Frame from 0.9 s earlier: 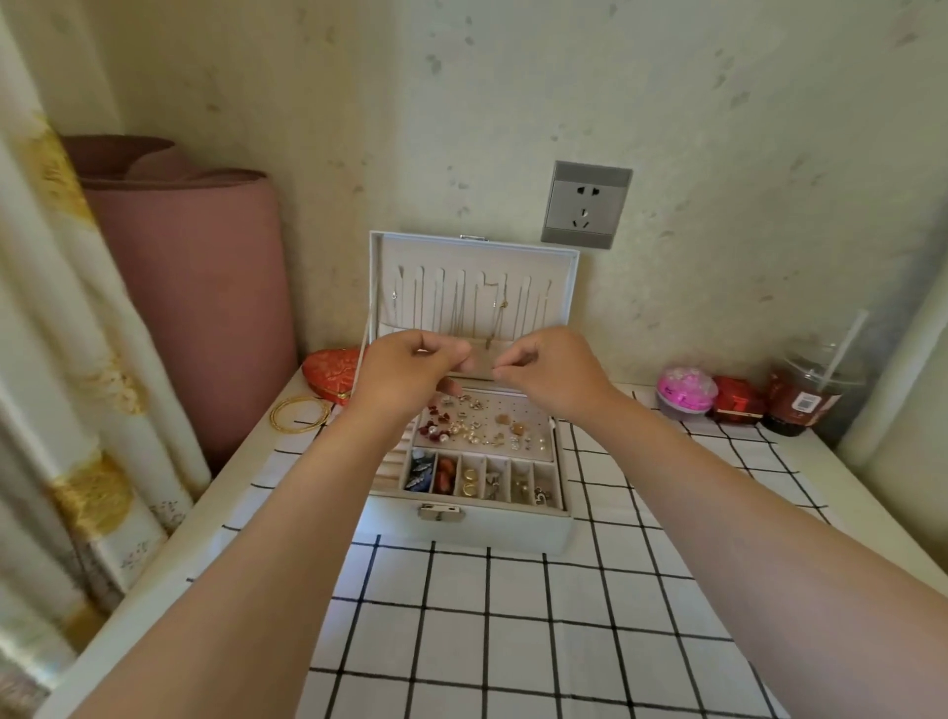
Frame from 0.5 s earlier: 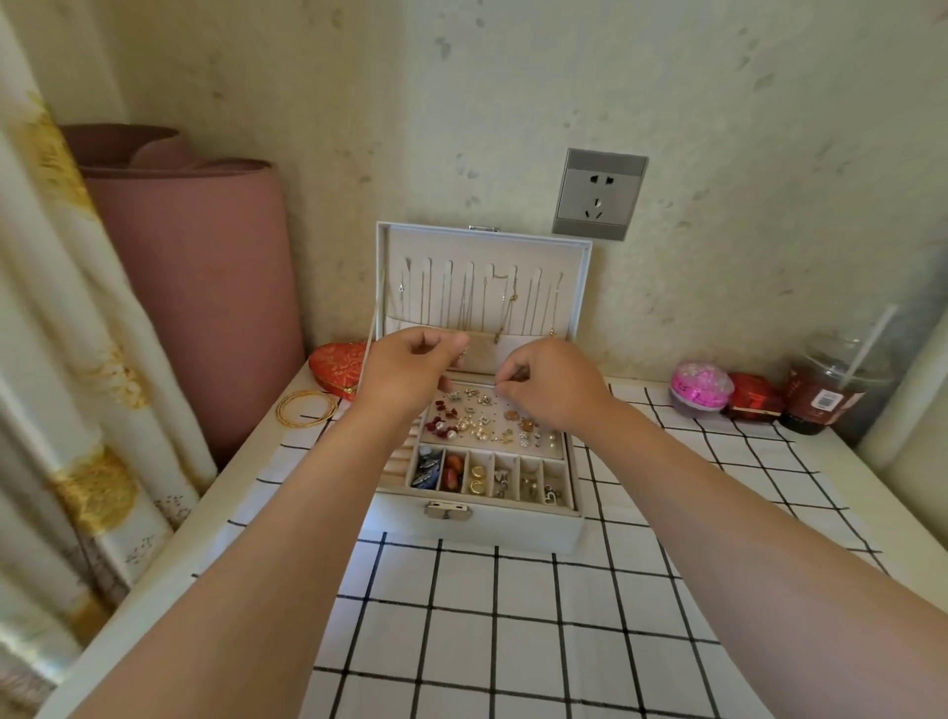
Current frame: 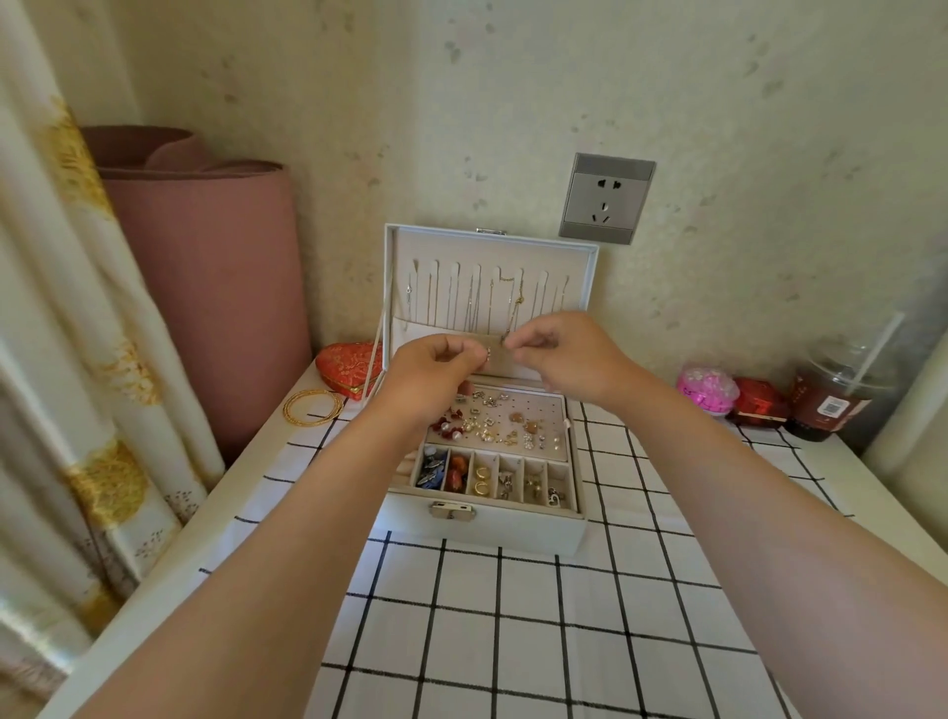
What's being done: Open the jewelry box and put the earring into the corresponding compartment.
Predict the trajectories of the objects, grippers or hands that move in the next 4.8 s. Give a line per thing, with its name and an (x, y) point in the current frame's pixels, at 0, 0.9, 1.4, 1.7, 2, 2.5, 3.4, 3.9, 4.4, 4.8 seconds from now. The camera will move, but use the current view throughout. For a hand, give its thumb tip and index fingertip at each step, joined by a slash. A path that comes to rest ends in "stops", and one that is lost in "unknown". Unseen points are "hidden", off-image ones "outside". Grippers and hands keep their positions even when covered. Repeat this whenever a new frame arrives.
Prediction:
small silver earring: (490, 351) (494, 346) (508, 393) (506, 396) (507, 399) hidden hidden hidden hidden hidden
small silver earring: hidden hidden hidden hidden hidden (831, 714) (773, 641) (746, 606) (609, 437) (536, 386)
left hand: (481, 346)/(488, 353) (493, 339)/(498, 343) (491, 399)/(504, 372) (492, 400)/(503, 374) (492, 403)/(507, 375) (560, 412)/(569, 395) outside/(828, 695) (737, 625)/(735, 608) (596, 439)/(615, 446) (484, 376)/(494, 368)
right hand: (512, 352)/(501, 350) (493, 346)/(495, 344) (516, 399)/(512, 395) (511, 402)/(509, 399) (522, 399)/(512, 403) (572, 418)/(566, 422) outside (753, 620)/(734, 604) (609, 443)/(608, 429) (541, 391)/(537, 387)

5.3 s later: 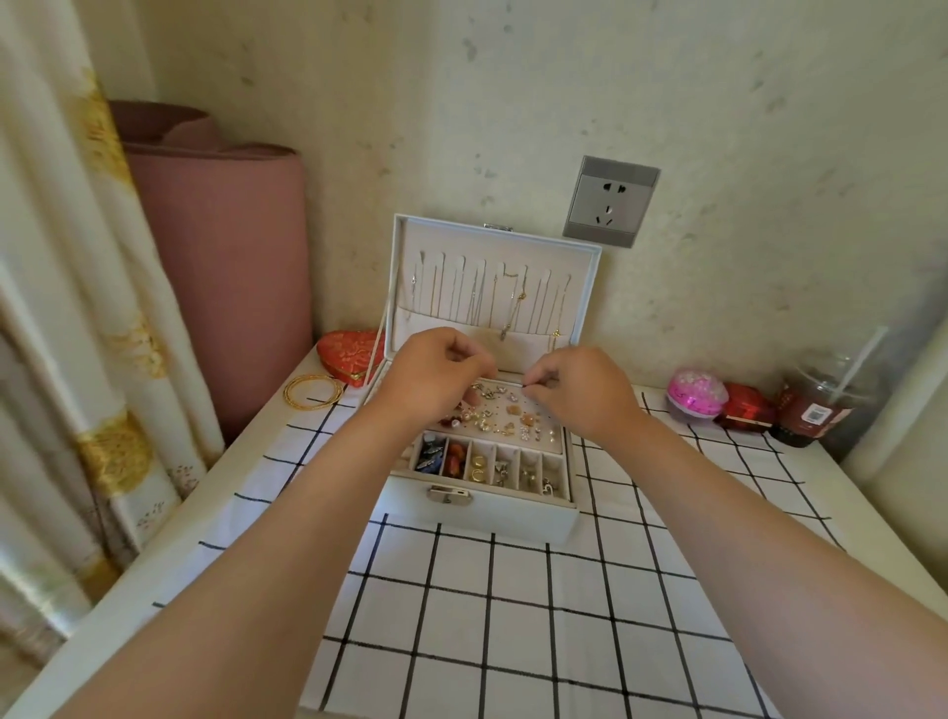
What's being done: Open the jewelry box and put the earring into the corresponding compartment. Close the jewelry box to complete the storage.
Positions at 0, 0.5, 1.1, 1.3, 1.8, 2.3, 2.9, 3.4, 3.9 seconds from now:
white jewelry box: (474, 383) (474, 383) (474, 383) (474, 383) (474, 383) (474, 383) (468, 399) (459, 434) (460, 435)
small silver earring: (521, 388) (495, 325) (508, 332) (530, 391) (529, 393) (534, 398) (534, 398) hidden hidden
left hand: (490, 358)/(488, 360) (487, 316)/(487, 320) (488, 317)/(505, 327) (504, 382)/(513, 365) (503, 408)/(512, 386) (384, 274)/(393, 251) (372, 260)/(369, 236) (352, 441)/(354, 408) (401, 509)/(399, 415)
right hand: (527, 388)/(520, 389) (507, 337)/(508, 321) (517, 339)/(520, 332) (534, 397)/(539, 393) (539, 398)/(541, 404) (591, 302)/(596, 271) (608, 307)/(597, 279) (571, 499)/(561, 452) (549, 520)/(541, 436)

